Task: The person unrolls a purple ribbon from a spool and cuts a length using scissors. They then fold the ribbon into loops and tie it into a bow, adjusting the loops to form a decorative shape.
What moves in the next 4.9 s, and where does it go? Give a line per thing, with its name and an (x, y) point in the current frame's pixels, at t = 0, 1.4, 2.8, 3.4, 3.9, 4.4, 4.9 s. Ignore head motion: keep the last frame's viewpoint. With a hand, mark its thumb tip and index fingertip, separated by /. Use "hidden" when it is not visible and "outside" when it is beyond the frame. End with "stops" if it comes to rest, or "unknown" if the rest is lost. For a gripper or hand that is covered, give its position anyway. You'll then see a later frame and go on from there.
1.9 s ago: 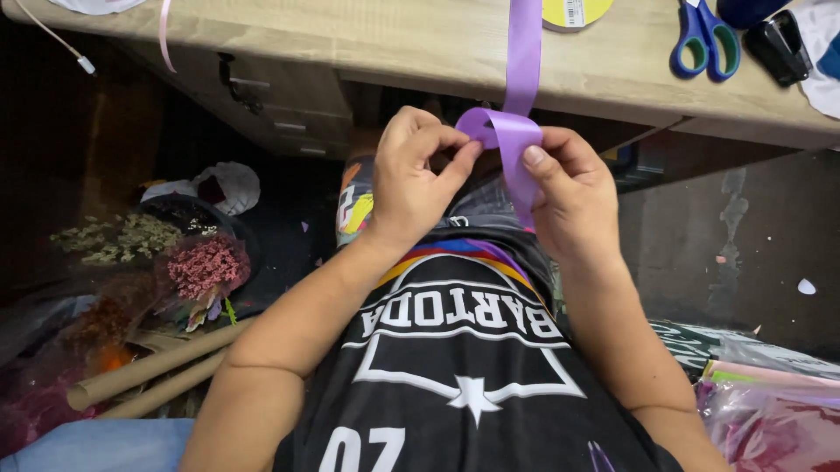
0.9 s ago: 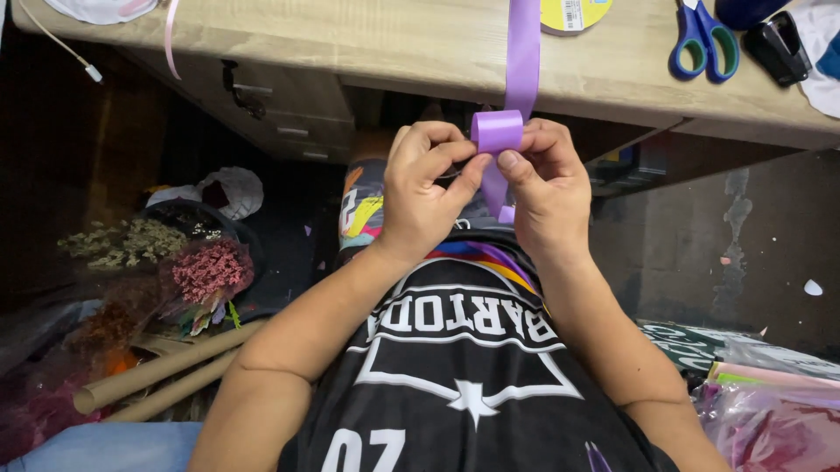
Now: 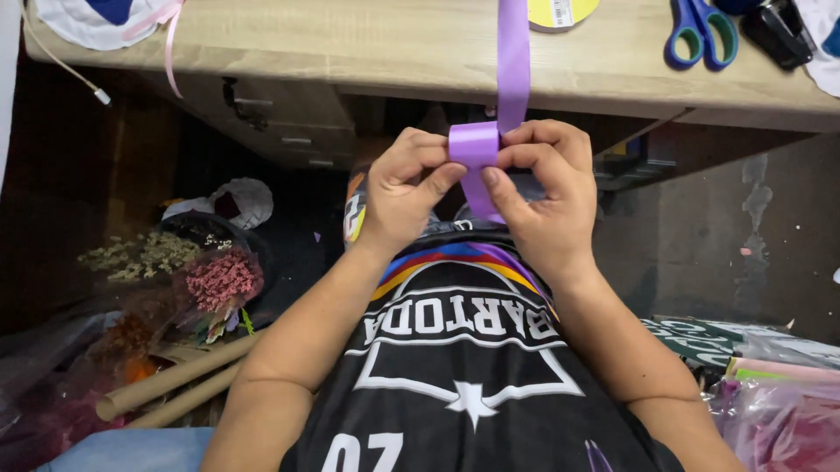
purple satin ribbon: (475, 144) (487, 144) (490, 147) stops
left hand: (464, 167)/(460, 164) (485, 164)/(474, 165) (492, 167)/(476, 180) (490, 172)/(482, 177) (485, 173)/(476, 164) (486, 172)/(469, 174) (484, 169)/(475, 169)
right hand: (487, 168)/(498, 161) (501, 170)/(514, 159) (497, 157)/(507, 153) (497, 166)/(516, 171) stops

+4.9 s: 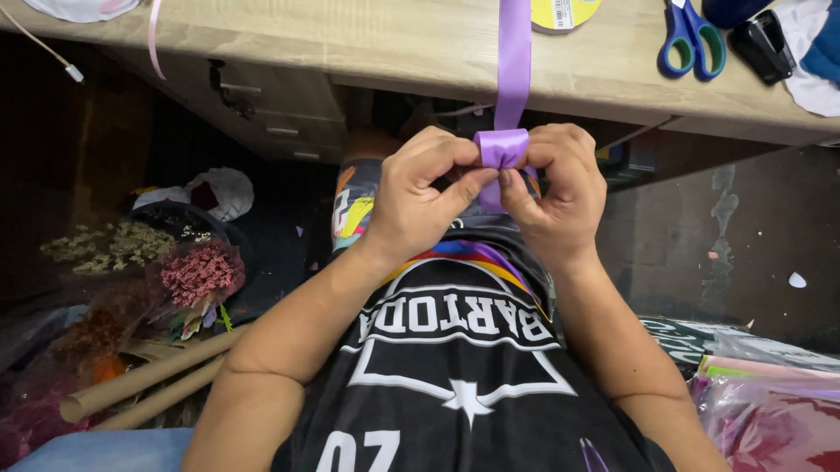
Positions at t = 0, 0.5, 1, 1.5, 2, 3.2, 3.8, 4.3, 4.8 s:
purple satin ribbon: (503, 148) (505, 153) (510, 151) (503, 151) (509, 154) (503, 161) (506, 139) (495, 126) (498, 136)
left hand: (492, 167)/(484, 166) (498, 172)/(492, 172) (495, 174)/(490, 164) (488, 169)/(483, 172) (496, 176)/(493, 171) (495, 185)/(492, 176) (495, 154)/(489, 153) (489, 144)/(476, 154) (491, 155)/(484, 152)
right hand: (503, 163)/(514, 169) (501, 167)/(515, 169) (507, 170)/(522, 171) (498, 169)/(517, 175) (504, 169)/(515, 170) (496, 177)/(511, 180) (512, 179)/(514, 160) (507, 188)/(502, 146) (520, 178)/(499, 159)

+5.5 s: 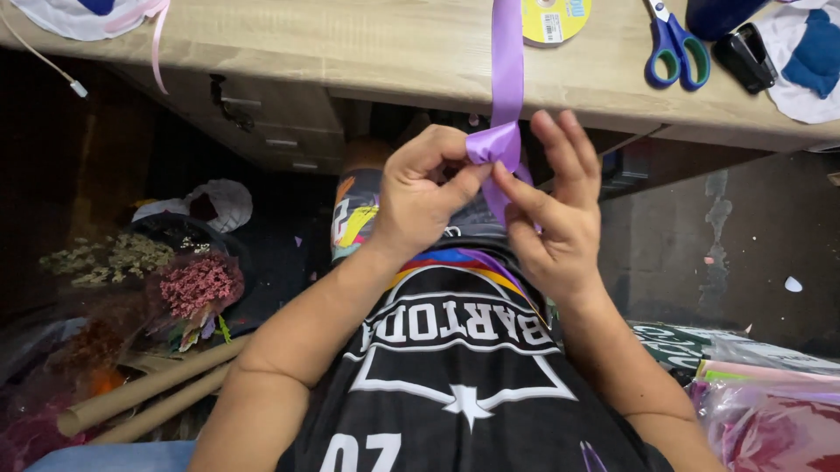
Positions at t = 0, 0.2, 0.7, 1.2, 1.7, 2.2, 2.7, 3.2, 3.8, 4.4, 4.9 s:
purple satin ribbon: (496, 146) (497, 147) (506, 146) (482, 129) (473, 132) (505, 168) (503, 160) (498, 158) (499, 159) (506, 167) (508, 168)
left hand: (491, 167)/(481, 157) (495, 166)/(489, 162) (497, 166)/(498, 164) (471, 140)/(472, 133) (459, 132)/(464, 136) (495, 180)/(493, 184) (492, 167)/(493, 168) (482, 163)/(483, 169) (485, 160)/(486, 168) (491, 171)/(491, 177) (492, 175)/(491, 178)
right hand: (513, 197)/(495, 171) (522, 197)/(517, 156) (494, 168)/(504, 166) (498, 195)/(505, 171) (491, 229)/(490, 215) (529, 190)/(529, 179) (514, 165)/(540, 179) (497, 169)/(507, 170) (491, 175)/(502, 174) (504, 180)/(508, 174) (504, 183)/(508, 176)

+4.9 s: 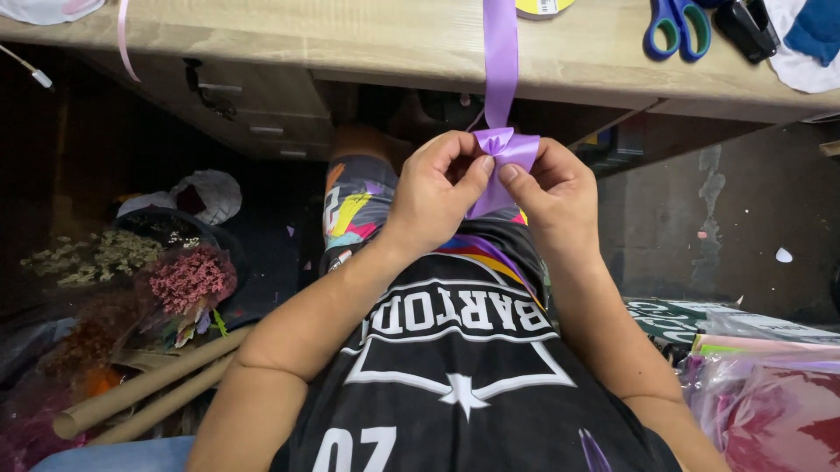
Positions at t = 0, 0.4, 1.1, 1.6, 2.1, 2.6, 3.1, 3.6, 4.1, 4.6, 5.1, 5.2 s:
purple satin ribbon: (504, 149) (508, 154) (510, 154) (512, 157) (513, 159) (519, 157) (519, 160) (520, 156) (515, 155) stops
left hand: (488, 157)/(487, 160) (491, 166)/(490, 169) (495, 161)/(496, 168) (497, 171)/(495, 175) (496, 165)/(496, 173) (500, 172)/(496, 178) (504, 171)/(501, 176) (503, 167)/(501, 170) stops
right hand: (500, 165)/(505, 157) (503, 167)/(510, 160) (508, 171)/(514, 169) (510, 176)/(523, 172) (510, 178)/(517, 171) (513, 177)/(530, 177) (512, 181)/(524, 178) (515, 176)/(530, 178) (514, 171)/(534, 172) (506, 173)/(520, 178) stops

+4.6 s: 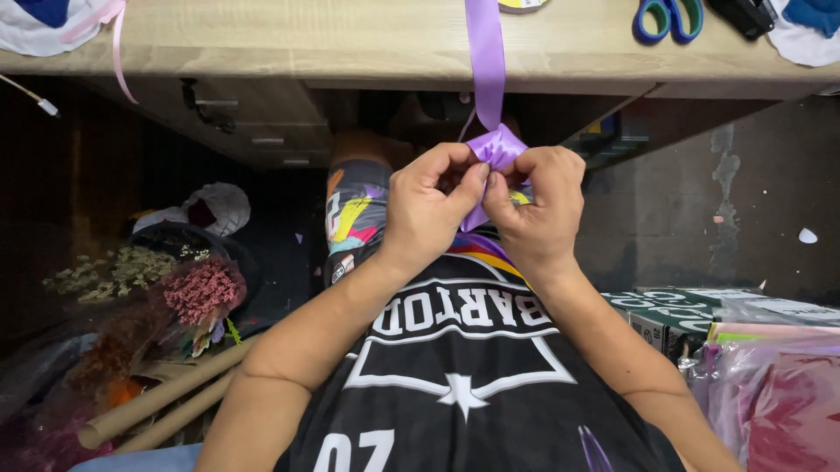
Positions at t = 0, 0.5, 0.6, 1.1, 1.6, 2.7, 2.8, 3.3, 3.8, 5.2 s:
right hand: (493, 170)/(508, 174) (497, 175)/(508, 175) (498, 175)/(508, 175) (496, 180)/(513, 176) (505, 180)/(512, 173) (513, 165)/(523, 161) (515, 163)/(525, 161) (499, 164)/(507, 164) (497, 171)/(506, 166) (506, 176)/(515, 174)

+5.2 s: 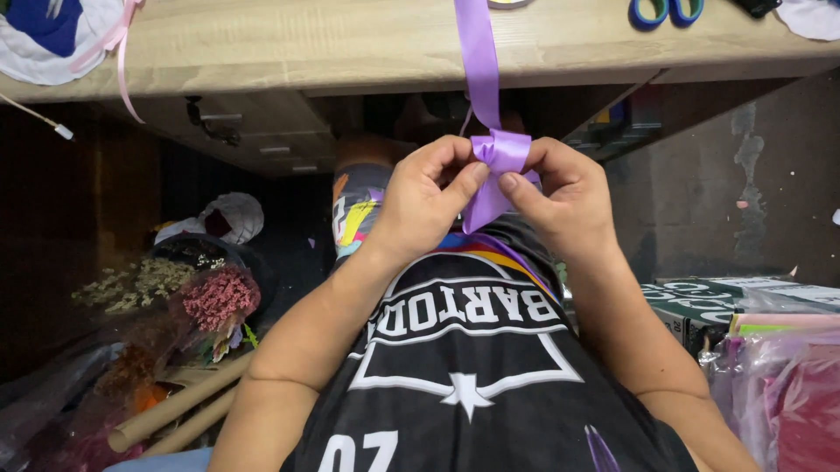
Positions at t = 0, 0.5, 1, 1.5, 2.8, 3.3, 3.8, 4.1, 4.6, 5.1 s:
purple satin ribbon: (501, 153) (501, 154) (501, 156) (503, 152) (500, 153) (493, 155) (492, 146) (494, 151) (487, 142) (497, 181)
left hand: (485, 166)/(486, 169) (489, 172)/(487, 177) (486, 165)/(490, 170) (491, 169)/(487, 174) (488, 173)/(486, 175) (485, 169)/(487, 172) (478, 162)/(474, 165) (481, 168)/(475, 168) (478, 161)/(471, 159) (478, 189)/(478, 183)
right hand: (499, 175)/(508, 172) (499, 175)/(514, 169) (500, 177)/(505, 171) (503, 176)/(517, 175) (498, 181)/(514, 176) (493, 179)/(507, 173) (502, 179)/(492, 165) (504, 190)/(493, 172) (519, 191)/(493, 164) (532, 164)/(501, 138)

